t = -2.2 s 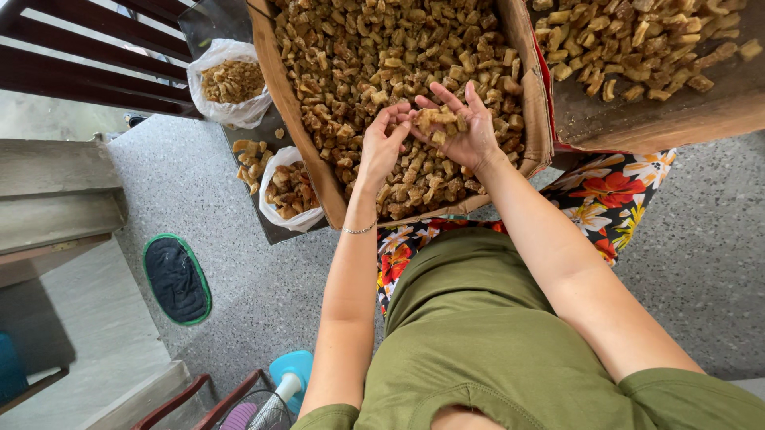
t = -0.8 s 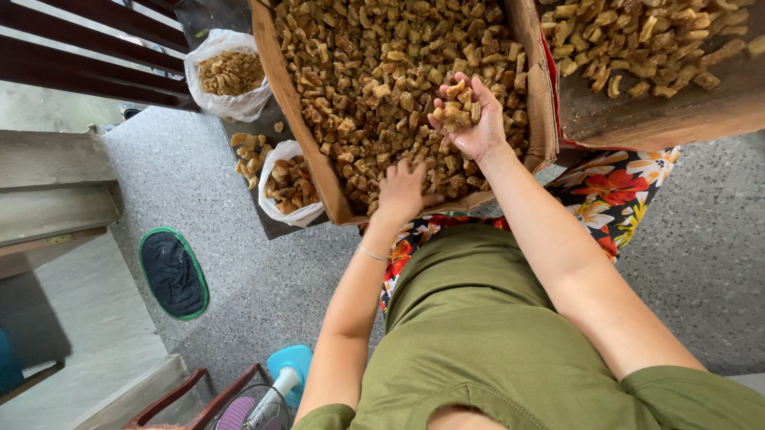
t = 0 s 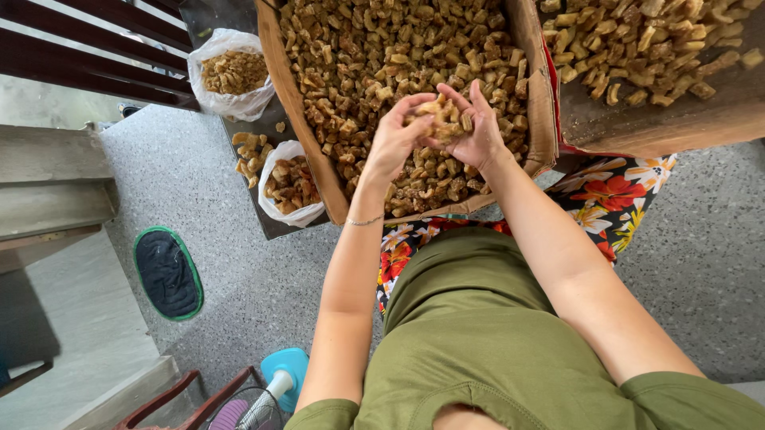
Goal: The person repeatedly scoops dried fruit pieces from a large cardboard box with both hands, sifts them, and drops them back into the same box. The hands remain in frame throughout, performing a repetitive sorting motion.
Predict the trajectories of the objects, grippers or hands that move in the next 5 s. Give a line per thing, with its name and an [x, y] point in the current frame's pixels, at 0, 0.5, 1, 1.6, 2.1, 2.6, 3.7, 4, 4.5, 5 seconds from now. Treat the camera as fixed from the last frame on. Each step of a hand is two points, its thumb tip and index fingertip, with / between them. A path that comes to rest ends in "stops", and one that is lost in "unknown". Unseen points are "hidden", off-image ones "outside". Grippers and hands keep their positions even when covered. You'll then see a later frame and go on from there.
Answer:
handful of dried fruit pieces: [446, 122] [454, 125] [449, 122] [454, 120] [491, 75] hidden hidden hidden hidden hidden
handful of dried fruit pieces: hidden hidden hidden hidden hidden [425, 126] [500, 102] [472, 117] [454, 127] [452, 125]
left hand: [428, 115]/[432, 97] [438, 116]/[445, 82] [406, 88]/[413, 82] [430, 115]/[427, 114] [392, 125]/[402, 113] [421, 124]/[424, 110] [458, 151]/[455, 113] [411, 137]/[411, 105] [440, 117]/[435, 115] [393, 116]/[409, 102]
right hand: [481, 82]/[439, 85] [476, 84]/[439, 88] [472, 87]/[437, 85] [478, 86]/[447, 84] [536, 40]/[497, 39] unknown

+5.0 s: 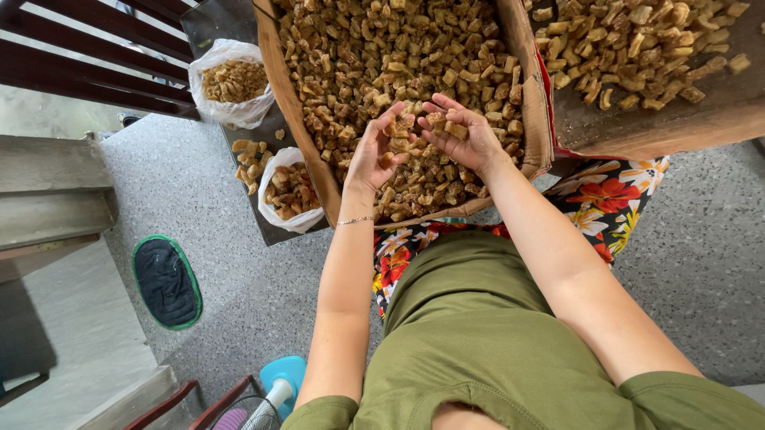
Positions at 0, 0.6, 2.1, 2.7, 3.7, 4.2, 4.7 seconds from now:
left hand: [387, 115]/[402, 103] [440, 119]/[435, 92] [410, 105]/[419, 97] [407, 104]/[412, 91] [406, 103]/[405, 92] [456, 156]/[427, 104] [438, 174]/[427, 141]
right hand: [451, 111]/[435, 95] [464, 90]/[430, 101] [454, 97]/[433, 95] stops

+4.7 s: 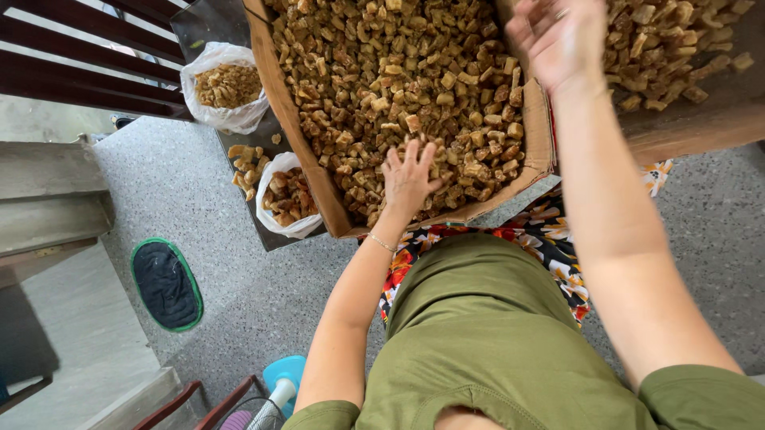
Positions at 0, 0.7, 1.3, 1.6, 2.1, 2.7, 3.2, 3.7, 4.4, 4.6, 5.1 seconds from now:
handful of dried fruit pieces: hidden [441, 135] [442, 132] [443, 136] [443, 135] [449, 127] [440, 138] [441, 128] [516, 66] hidden hidden
left hand: [438, 177]/[426, 144] [431, 129]/[420, 88] [417, 124]/[418, 91] [438, 109]/[433, 85] [428, 91]/[428, 66] [430, 138]/[427, 123] [424, 130]/[420, 115] [415, 122]/[420, 110] [370, 141]/[328, 110] [383, 147]/[334, 111] [381, 151]/[345, 123]
right hand: outside/[531, 2] [473, 91]/[435, 95] [468, 90]/[433, 93] [473, 88]/[427, 97] [471, 90]/[428, 101] [468, 91]/[434, 101] [432, 121]/[426, 122] [447, 105]/[426, 109] [543, 31]/[515, 34] unknown

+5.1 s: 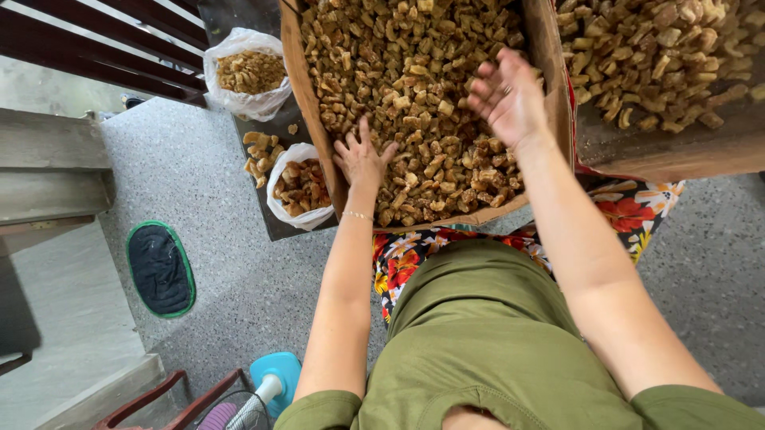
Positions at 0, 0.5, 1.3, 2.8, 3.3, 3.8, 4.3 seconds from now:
handful of dried fruit pieces: hidden [433, 132] [476, 136] [483, 124] [470, 128] [467, 127] [463, 139]
left hand: [397, 147]/[364, 117] [444, 128]/[445, 120] [460, 124]/[470, 103] [425, 183]/[435, 171] [457, 121]/[477, 81] [431, 108]/[437, 90] [453, 129]/[450, 97]
right hand: [505, 59]/[503, 54] [484, 105]/[468, 105] [501, 93]/[456, 96] [502, 93]/[487, 90] [498, 91]/[459, 96] [488, 92]/[457, 99] [465, 110]/[451, 110]

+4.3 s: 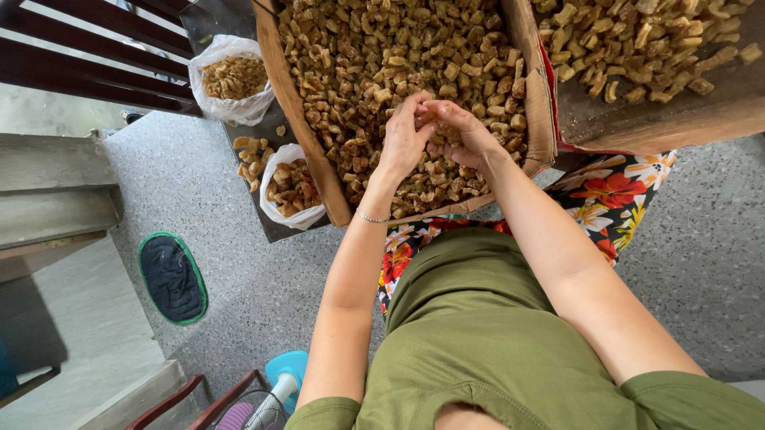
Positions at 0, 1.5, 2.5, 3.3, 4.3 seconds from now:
handful of dried fruit pieces: [443, 135] [460, 116] [458, 116] [464, 122] [466, 120]
small dried fruit piece: hidden [401, 145] [396, 136] [233, 118] hidden
left hand: [432, 125]/[426, 94] [402, 150]/[400, 146] [393, 145]/[390, 133] [228, 118]/[228, 120] [262, 108]/[265, 103]
right hand: [442, 106]/[429, 107] [467, 91]/[457, 84] [468, 91]/[456, 86] [474, 98]/[463, 94] [480, 93]/[462, 91]

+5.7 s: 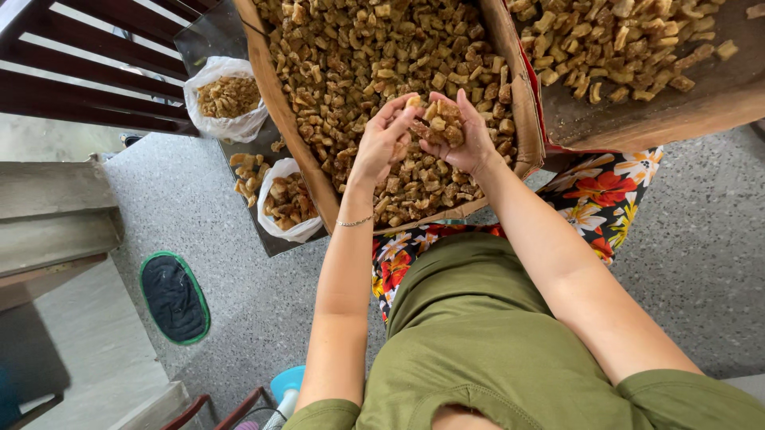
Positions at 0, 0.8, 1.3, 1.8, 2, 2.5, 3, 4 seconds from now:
handful of dried fruit pieces: [441, 123] [447, 123] [489, 84] hidden hidden hidden hidden hidden
handful of dried fruit pieces: [402, 142] [391, 131] [402, 158] [414, 149] [442, 119] [471, 102] [471, 106] [438, 130]
left hand: [409, 110]/[415, 94] [371, 118]/[389, 107] [383, 139]/[405, 136] [412, 149]/[410, 132] [431, 123]/[427, 95] [442, 114]/[423, 72] [411, 154]/[400, 132] [380, 97]/[393, 89]
right hand: [465, 89]/[430, 95] [480, 85]/[439, 93] [532, 44]/[489, 52] outside [473, 71]/[450, 85] [497, 75]/[464, 81] [482, 82]/[469, 81] [443, 104]/[425, 100]

